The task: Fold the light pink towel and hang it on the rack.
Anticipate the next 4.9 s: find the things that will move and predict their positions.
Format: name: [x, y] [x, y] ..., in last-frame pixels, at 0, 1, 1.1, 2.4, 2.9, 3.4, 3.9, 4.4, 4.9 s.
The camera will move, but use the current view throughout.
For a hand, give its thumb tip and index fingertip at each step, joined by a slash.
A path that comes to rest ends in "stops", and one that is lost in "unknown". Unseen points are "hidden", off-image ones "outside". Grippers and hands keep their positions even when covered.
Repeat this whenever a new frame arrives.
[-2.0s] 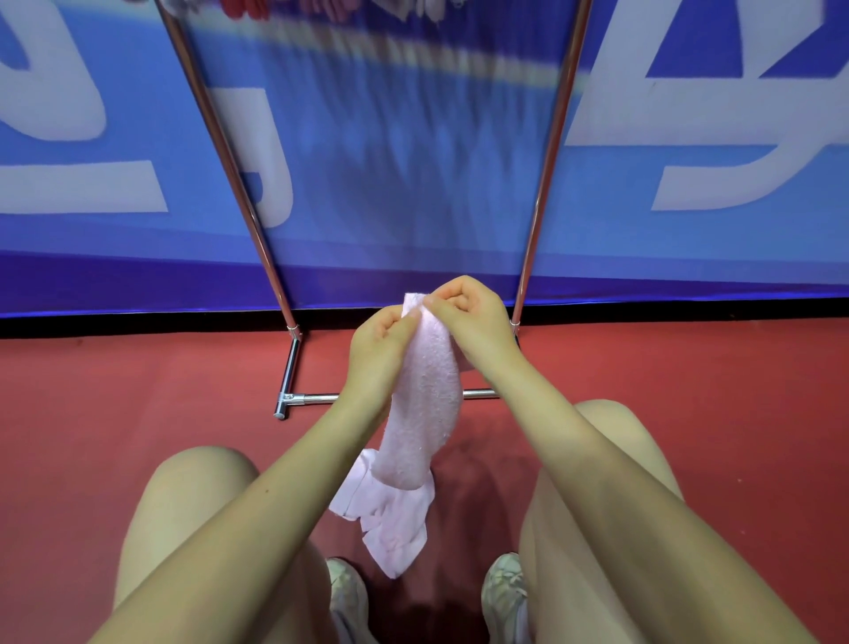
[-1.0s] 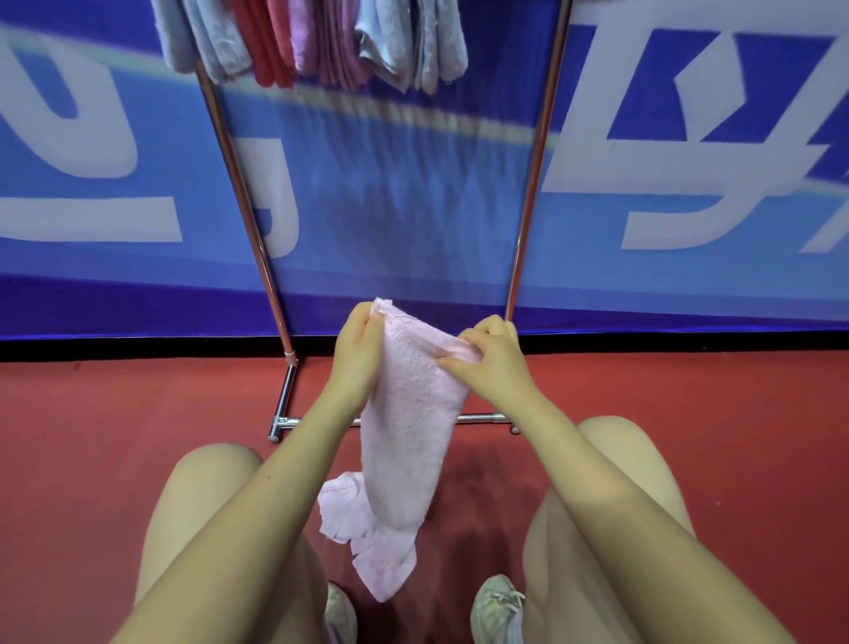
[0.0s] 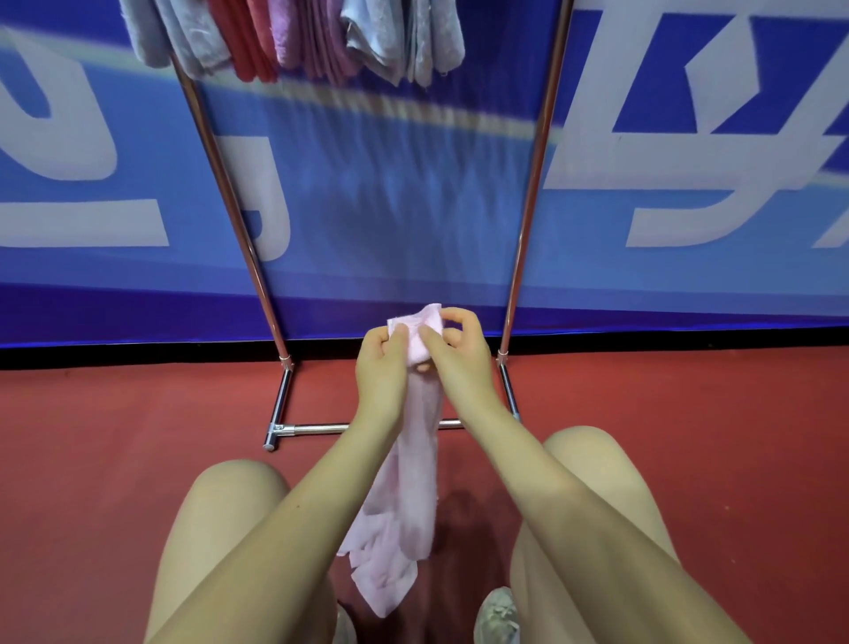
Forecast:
light pink towel: [419, 425] [418, 408] [422, 400] [380, 380] [414, 301] [553, 42] outside outside [488, 4]
left hand: [402, 328]/[409, 335] [403, 321]/[421, 323] [407, 323]/[428, 323] [257, 326]/[262, 315] [302, 280]/[292, 255] outside outside outside outside
right hand: [425, 331]/[435, 316] [424, 325]/[437, 329] [427, 321]/[441, 325] [387, 371]/[383, 368] [412, 260]/[405, 273] outside outside outside outside

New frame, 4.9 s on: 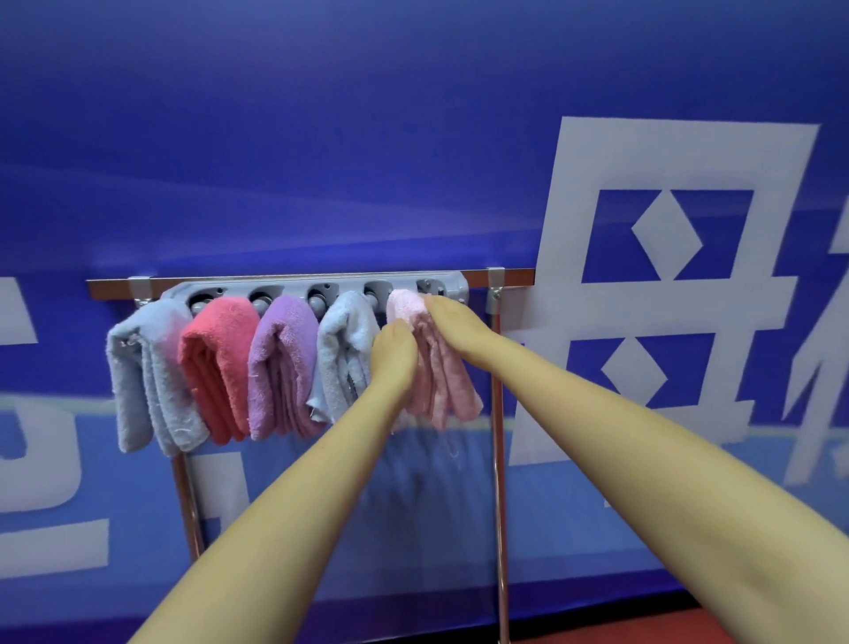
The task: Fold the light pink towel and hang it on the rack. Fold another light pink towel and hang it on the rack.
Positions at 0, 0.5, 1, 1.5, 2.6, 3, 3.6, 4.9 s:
left hand: [399, 330]/[413, 342] [360, 358]/[388, 376] outside outside outside outside outside outside
right hand: [428, 298]/[415, 320] [450, 350]/[434, 366] outside outside outside outside outside outside

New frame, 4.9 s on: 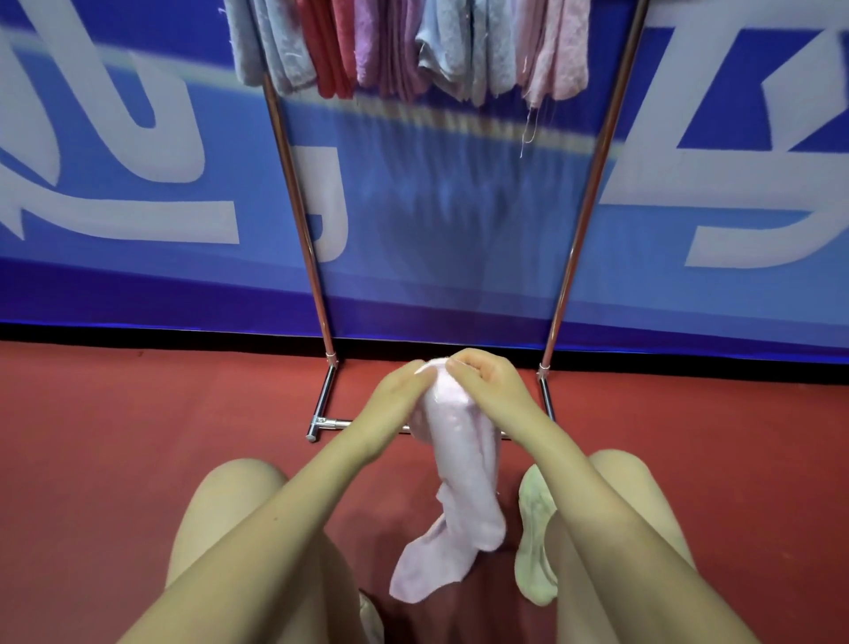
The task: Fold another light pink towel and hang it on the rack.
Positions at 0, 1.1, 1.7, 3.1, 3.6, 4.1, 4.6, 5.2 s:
light pink towel: [462, 478] [477, 481] [451, 469] [422, 502] [400, 479] [427, 482] [449, 474] [443, 447]
left hand: [433, 370]/[444, 383] [394, 363]/[398, 381] [440, 359]/[447, 384] [400, 401]/[385, 420] [395, 393]/[405, 389] [407, 383]/[416, 381] [438, 399]/[419, 420] [412, 363]/[425, 375]
right hand: [445, 364]/[439, 374] [513, 386]/[510, 394] [463, 408]/[472, 424] [451, 433]/[436, 409] [456, 409]/[441, 400] [436, 404]/[439, 411] [471, 368]/[475, 379] [473, 373]/[476, 388]

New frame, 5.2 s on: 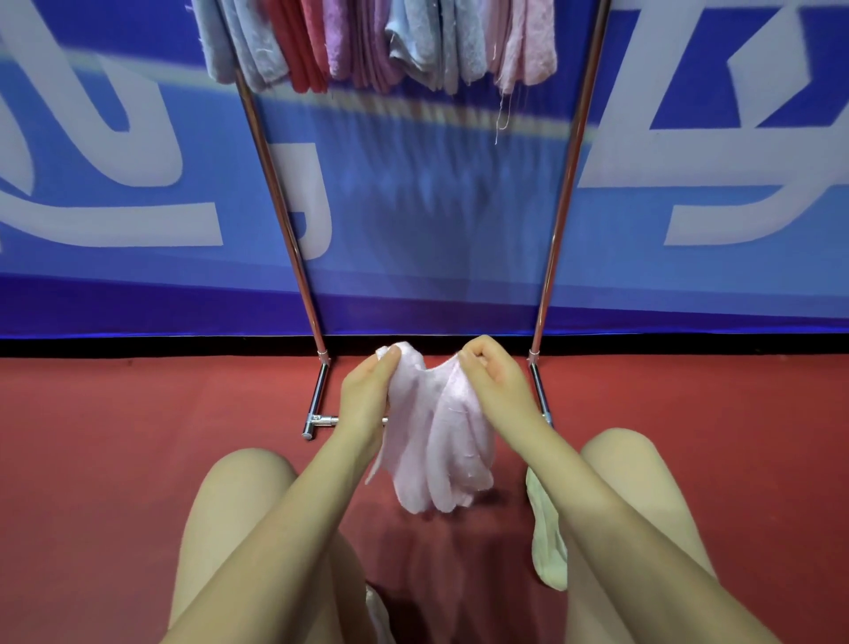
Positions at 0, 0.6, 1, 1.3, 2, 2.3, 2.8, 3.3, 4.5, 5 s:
light pink towel: [432, 428] [459, 438] [456, 431] [452, 440] [471, 430] [459, 432] [413, 446] [420, 450] [464, 429] [457, 431]
left hand: [399, 351]/[412, 361] [437, 357]/[437, 366] [426, 353]/[435, 361] [438, 337]/[447, 357] [447, 343]/[456, 357] [439, 331]/[449, 343] [334, 328]/[344, 346] [293, 349]/[306, 357] [433, 349]/[452, 366] [450, 345]/[468, 352]
right hand: [459, 356]/[462, 371] [470, 340]/[462, 349] [463, 341]/[461, 352] [461, 349]/[459, 360] [489, 343]/[486, 350] [487, 340]/[488, 351] [474, 501]/[501, 496] [535, 409]/[537, 382] [495, 348]/[504, 371] [466, 357]/[458, 351]

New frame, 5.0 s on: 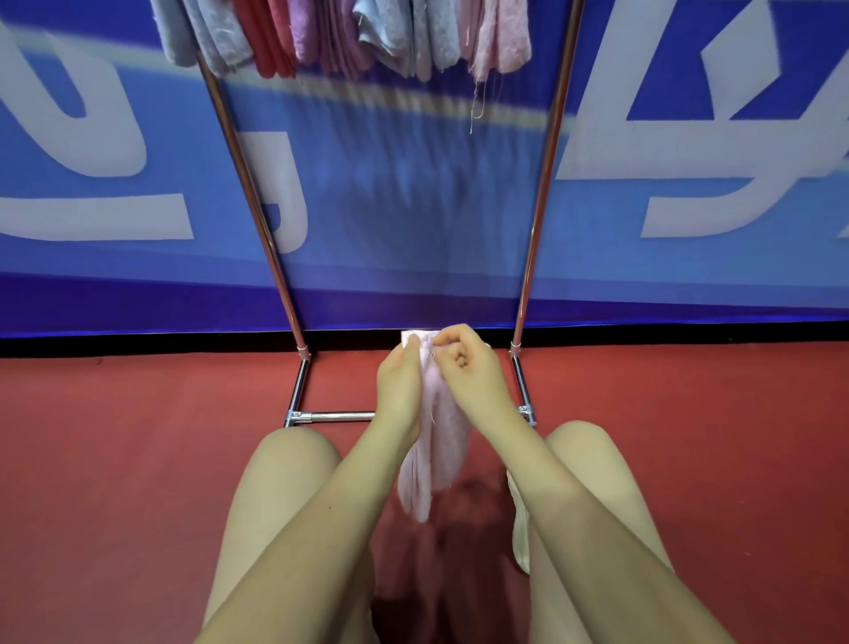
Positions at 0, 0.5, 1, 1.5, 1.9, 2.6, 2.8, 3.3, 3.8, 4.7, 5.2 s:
light pink towel: [432, 428] [446, 426] [437, 420] [420, 406] [425, 407] [423, 403] [419, 403] [421, 416] [427, 403] [446, 381] [594, 136]
left hand: [425, 340]/[444, 347] [428, 344]/[453, 352] [404, 322]/[427, 336] [358, 313]/[369, 335] [355, 347]/[368, 364] [400, 342]/[421, 349] [398, 338]/[421, 344] [426, 332]/[441, 338] [405, 320]/[422, 316] [333, 353]/[342, 365] [525, 72]/[540, 84]
right hand: [442, 352]/[434, 346] [436, 345]/[442, 345] [448, 339]/[440, 338] [467, 341]/[462, 355] [463, 351]/[483, 372] [428, 355]/[423, 354] [430, 351]/[435, 331] [434, 343]/[437, 336] [441, 340]/[450, 319] [443, 341]/[435, 343] [594, 14]/[568, 41]

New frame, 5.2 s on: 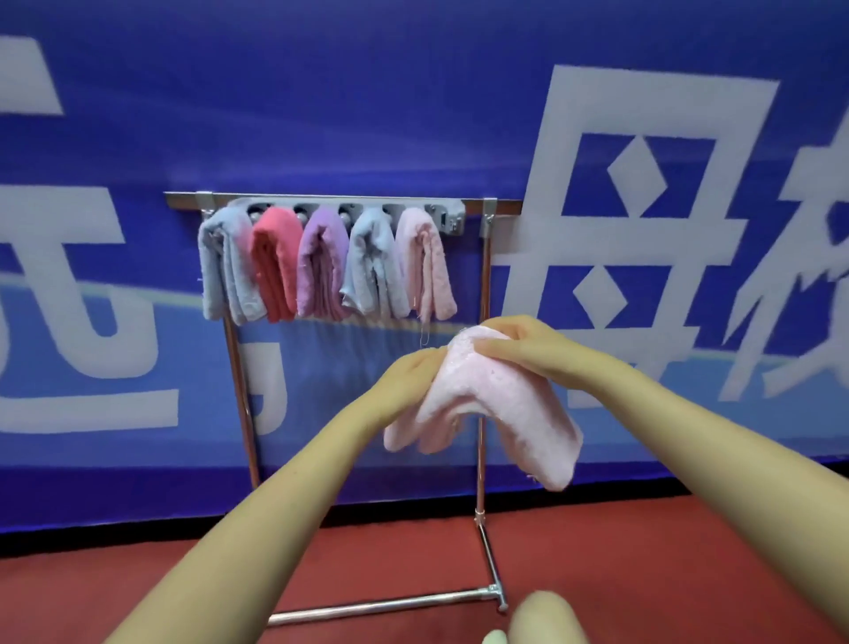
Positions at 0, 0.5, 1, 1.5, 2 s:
light pink towel: [488, 396] [547, 277] [474, 251] [469, 260] [465, 259]
left hand: [447, 353]/[455, 362] [492, 252]/[495, 265] [444, 237]/[438, 223] [455, 213]/[452, 210] [451, 238]/[468, 247]
right hand: [474, 344]/[465, 349] [526, 221]/[529, 236] [450, 213]/[453, 222] [457, 210]/[460, 210] [477, 219]/[469, 227]

